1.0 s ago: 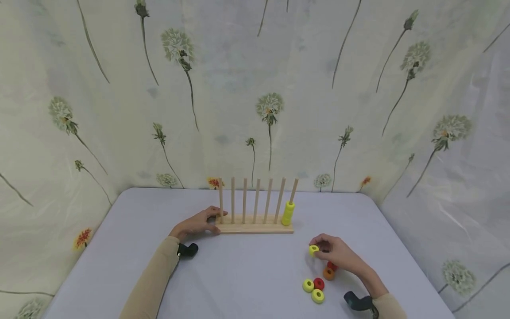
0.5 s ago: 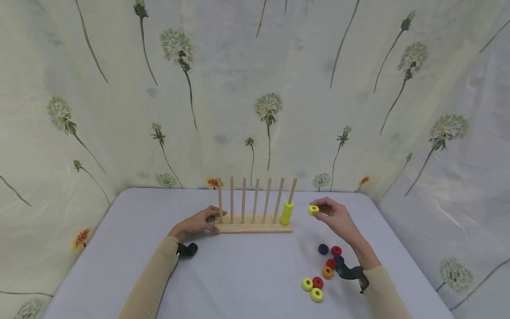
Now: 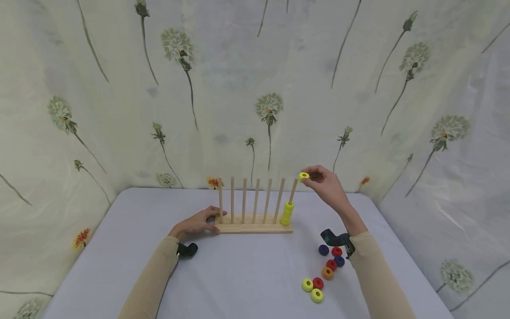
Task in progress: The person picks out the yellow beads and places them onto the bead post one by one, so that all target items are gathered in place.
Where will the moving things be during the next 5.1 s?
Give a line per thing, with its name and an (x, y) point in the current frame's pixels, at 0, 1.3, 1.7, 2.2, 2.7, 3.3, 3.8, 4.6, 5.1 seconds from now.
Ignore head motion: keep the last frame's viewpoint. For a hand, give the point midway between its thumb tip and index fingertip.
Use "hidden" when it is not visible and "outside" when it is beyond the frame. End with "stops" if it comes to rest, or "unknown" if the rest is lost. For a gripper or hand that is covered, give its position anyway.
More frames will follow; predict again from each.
yellow bead: (304, 176) (291, 201) stops
yellow bead: (308, 284) (308, 284) (308, 284) (308, 284) (308, 284) (308, 283) (306, 269) (305, 185) (297, 172)
right hand: (311, 176) (303, 176) (308, 177) (316, 217) (315, 265) (311, 277) (310, 265) (310, 184) (302, 172)

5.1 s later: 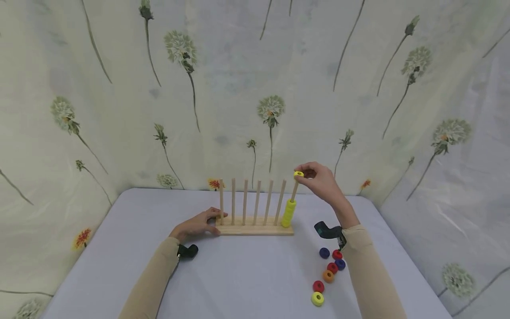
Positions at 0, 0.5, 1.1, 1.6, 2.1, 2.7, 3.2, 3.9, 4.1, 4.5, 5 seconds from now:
yellow bead: (299, 175) (298, 178) (293, 199) stops
yellow bead: (318, 299) (318, 299) (318, 299) (318, 299) (318, 299) (318, 299) (317, 298) (318, 297) (319, 292) (319, 264) (315, 203)
right hand: (303, 175) (303, 179) (306, 176) (316, 191) (321, 239) (333, 283) (328, 290) (324, 291) (324, 286) (325, 259) (322, 201)

